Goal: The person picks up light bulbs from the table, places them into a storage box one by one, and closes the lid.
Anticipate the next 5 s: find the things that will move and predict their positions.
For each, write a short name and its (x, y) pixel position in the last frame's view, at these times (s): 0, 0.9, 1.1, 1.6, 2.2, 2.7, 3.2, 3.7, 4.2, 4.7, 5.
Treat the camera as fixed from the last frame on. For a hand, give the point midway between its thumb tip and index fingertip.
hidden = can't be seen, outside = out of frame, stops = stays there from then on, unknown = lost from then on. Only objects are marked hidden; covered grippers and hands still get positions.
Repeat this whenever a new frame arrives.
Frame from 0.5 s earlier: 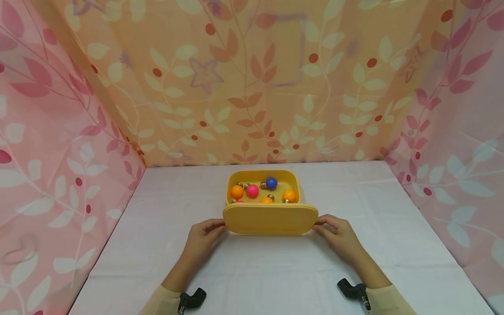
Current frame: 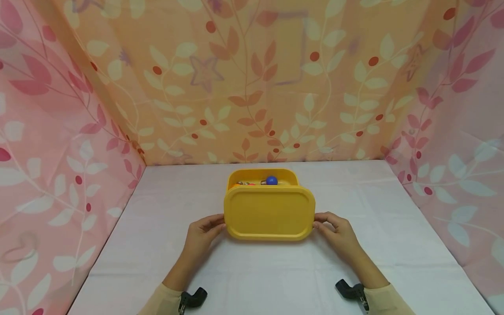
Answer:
yellow plastic box lid: (269, 214) (271, 215) (272, 216) (273, 217) (269, 216) (271, 210) (268, 204) (265, 193) (265, 186) stops
left hand: (225, 223) (228, 225) (228, 227) (228, 227) (227, 224) (229, 225) (224, 216) (222, 203) (224, 193) (227, 190) (226, 189)
right hand: (312, 223) (314, 220) (313, 224) (314, 225) (311, 225) (312, 219) (310, 212) (306, 199) (302, 190) (300, 189) (297, 189)

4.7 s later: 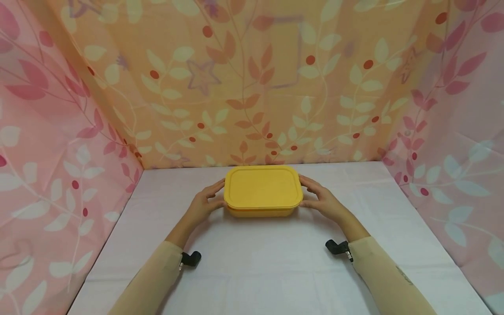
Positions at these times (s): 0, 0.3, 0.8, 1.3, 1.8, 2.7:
left hand: (225, 193) (224, 192) (224, 195) (224, 197) (224, 198) (223, 204)
right hand: (298, 190) (295, 191) (295, 192) (295, 195) (295, 195) (296, 204)

